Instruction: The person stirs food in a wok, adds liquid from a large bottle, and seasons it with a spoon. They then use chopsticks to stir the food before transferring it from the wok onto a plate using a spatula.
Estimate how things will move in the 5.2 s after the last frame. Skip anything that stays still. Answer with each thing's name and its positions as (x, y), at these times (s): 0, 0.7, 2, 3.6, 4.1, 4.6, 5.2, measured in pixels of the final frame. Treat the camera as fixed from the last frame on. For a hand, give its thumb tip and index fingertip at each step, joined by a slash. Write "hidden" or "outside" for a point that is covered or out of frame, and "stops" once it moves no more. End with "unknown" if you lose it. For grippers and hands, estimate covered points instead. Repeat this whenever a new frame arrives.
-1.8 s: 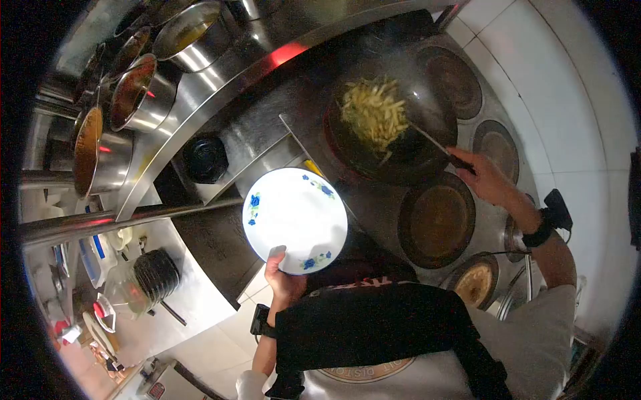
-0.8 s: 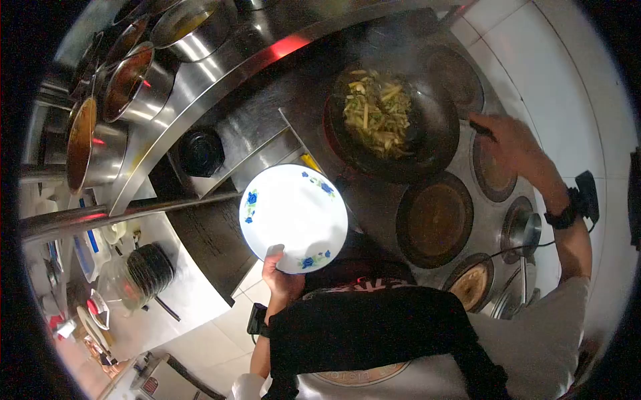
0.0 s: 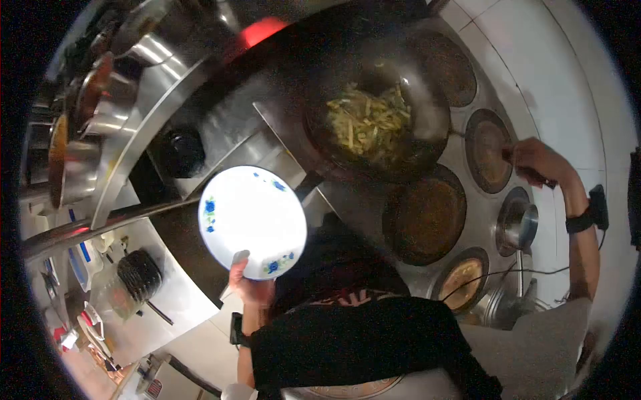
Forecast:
white plate with blue flowers: (252, 222) (248, 225) (250, 224) (251, 225) (244, 236) (186, 338) (187, 376)
metal spatula with black handle: (471, 139) (450, 129) (417, 78) (443, 124) (396, 101) hidden hidden
pair of long dark chopsticks: hidden hidden hidden hidden hidden (128, 301) (140, 357)
left hand: (240, 260)/(242, 237) (243, 261)/(244, 243) (244, 263)/(245, 244) (243, 265)/(244, 245) (239, 276)/(243, 260) (196, 356)/(196, 345) (200, 389)/(198, 382)
right hand: (513, 162)/(502, 155) (493, 170)/(482, 149) (456, 110)/(440, 91) (472, 138)/(457, 119) (418, 131)/(405, 106) (170, 300)/(166, 298) (159, 340)/(152, 342)

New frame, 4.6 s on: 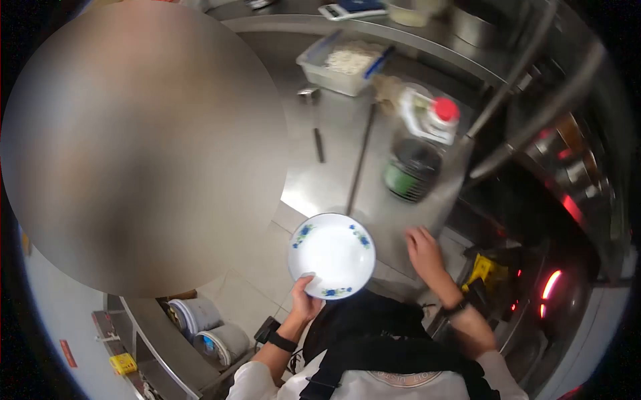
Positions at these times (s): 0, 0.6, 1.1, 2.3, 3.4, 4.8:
white plate with blue flowers: (332, 256) (230, 256) (243, 262) (440, 344) (472, 349) (330, 310)
pair of long dark chopsticks: (362, 160) (307, 201) (348, 260) hidden (562, 380) (494, 358)
left hand: (312, 278)/(321, 269) (232, 280)/(237, 272) (221, 279)/(236, 267) (432, 375)/(422, 353) (467, 379)/(455, 358) (301, 331)/(309, 309)
right hand: (415, 241)/(414, 233) (335, 227)/(327, 216) (328, 253)/(346, 250) unknown

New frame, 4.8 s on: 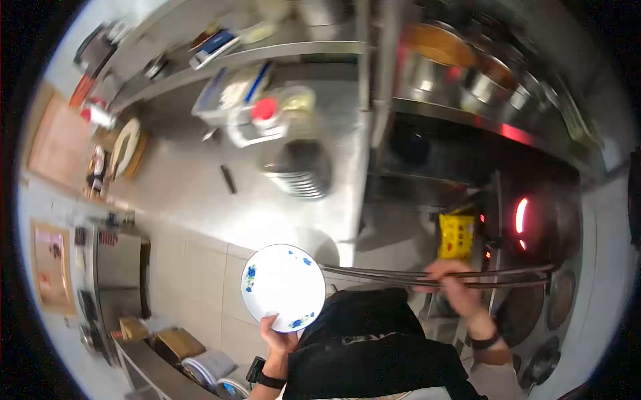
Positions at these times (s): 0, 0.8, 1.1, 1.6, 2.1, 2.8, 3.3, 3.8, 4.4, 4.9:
white plate with blue flowers: (283, 288) (232, 300) (251, 264) (305, 229) (306, 225) (336, 221) stops
metal spatula with black handle: hidden hidden hidden hidden (555, 240) (581, 225) (562, 232) (582, 209) (584, 239) (576, 224)
pair of long dark chopsticks: (436, 278) (260, 185) (260, 162) (265, 195) stops
left hand: (272, 316)/(277, 298) (235, 324)/(240, 312) (243, 286)/(252, 278) (288, 241)/(298, 237) (298, 253)/(285, 253) (496, 245)/(509, 224) (488, 261)/(499, 237) stops
right hand: (443, 278)/(435, 280) (264, 184)/(259, 181) (286, 191)/(276, 185) (426, 305)/(422, 300) (539, 273)/(549, 258) (572, 265)/(573, 249) (552, 265)/(548, 258) (571, 247)/(573, 229) (583, 276)/(579, 267) (567, 266)/(565, 253)

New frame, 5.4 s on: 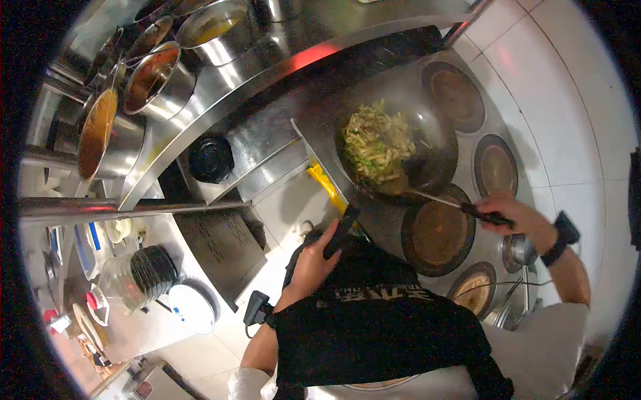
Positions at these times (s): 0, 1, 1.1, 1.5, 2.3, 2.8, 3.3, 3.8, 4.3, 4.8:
metal spatula with black handle: (441, 201) (436, 127) (448, 138) (426, 174) (465, 166) (435, 160) (431, 156) (430, 169) stops
left hand: (339, 253)/(335, 220) (338, 252)/(333, 219) (338, 251)/(334, 219) (340, 253)/(336, 220) (338, 251)/(335, 219) (338, 250)/(336, 217) (334, 248)/(328, 214) (305, 244)/(293, 210) (285, 235)/(282, 215) (189, 192)/(161, 169)
right hand: (487, 212)/(476, 211) (479, 150)/(462, 126) (485, 159)/(470, 137) (466, 202)/(458, 192) (503, 194)/(494, 176) (468, 191)/(460, 180) (464, 200)/(457, 179) outside outside outside

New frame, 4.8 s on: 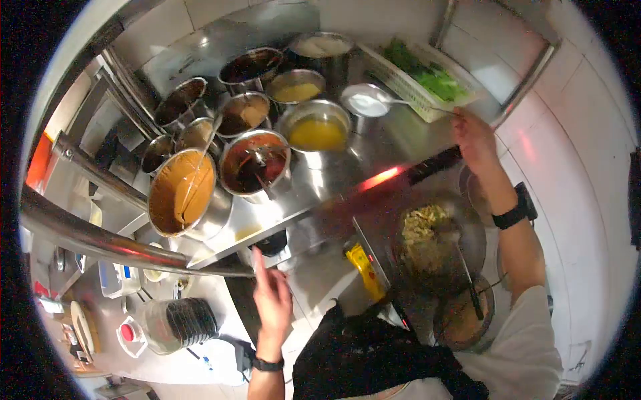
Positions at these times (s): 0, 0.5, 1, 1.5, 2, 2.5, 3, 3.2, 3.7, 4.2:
metal spatula with black handle: (465, 267) (465, 267) (465, 267) (465, 267) (479, 285) (463, 257) (470, 292) (453, 267) (468, 239) (476, 254)
long metal seasoning spoon: (416, 105) (479, 233) (470, 155) (384, 104) (384, 104) (384, 104) hidden hidden hidden hidden
left hand: (281, 278)/(258, 253) (333, 270)/(328, 238) (375, 326)/(378, 309) (375, 324)/(374, 301) (384, 333)/(387, 308) (390, 334)/(390, 309) (387, 333)/(378, 304) (387, 333)/(375, 303) (390, 330)/(390, 308) (389, 331)/(392, 318)
right hand: (469, 114)/(458, 111) (514, 247)/(510, 242) (520, 187)/(513, 181) (462, 227)/(462, 215) (497, 304)/(495, 293) (480, 275)/(475, 268) (498, 296)/(491, 295) (474, 281)/(467, 275) (488, 264)/(483, 250) (495, 267)/(489, 255)

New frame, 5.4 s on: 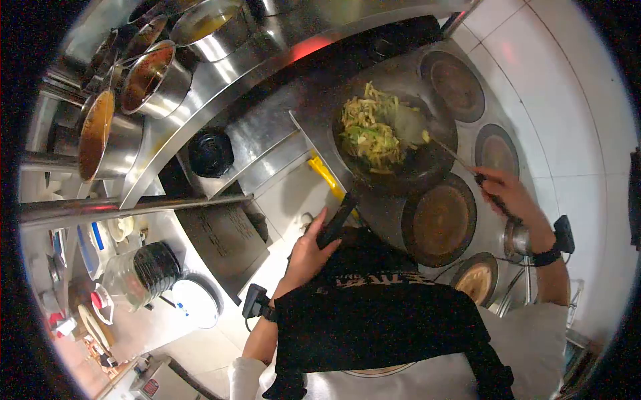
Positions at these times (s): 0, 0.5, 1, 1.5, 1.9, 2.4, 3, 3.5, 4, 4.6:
metal spatula with black handle: (453, 156) (423, 153) (417, 127) (468, 132) (437, 144) (449, 182) (438, 145) (418, 154) (428, 107) (446, 130)
black wok with vegetables: (395, 133) (393, 132) (392, 131) (395, 130) (396, 133) (355, 186) (392, 133) stops
left hand: (338, 243)/(323, 209) (337, 244)/(319, 212) (336, 245)/(319, 213) (333, 242)/(315, 211) (331, 238)/(317, 210) (446, 374)/(482, 362) (328, 247)/(315, 219) (327, 242)/(320, 213) (315, 247)/(310, 236) (330, 242)/(319, 216)
right hand: (483, 188)/(473, 172) (446, 170)/(435, 164) (453, 145)/(441, 126) (491, 151)/(480, 140) (467, 162)/(456, 156) (484, 184)/(475, 182) (476, 180)/(468, 167) (446, 171)/(435, 165) (464, 140)/(451, 120) (481, 160)/(470, 150)

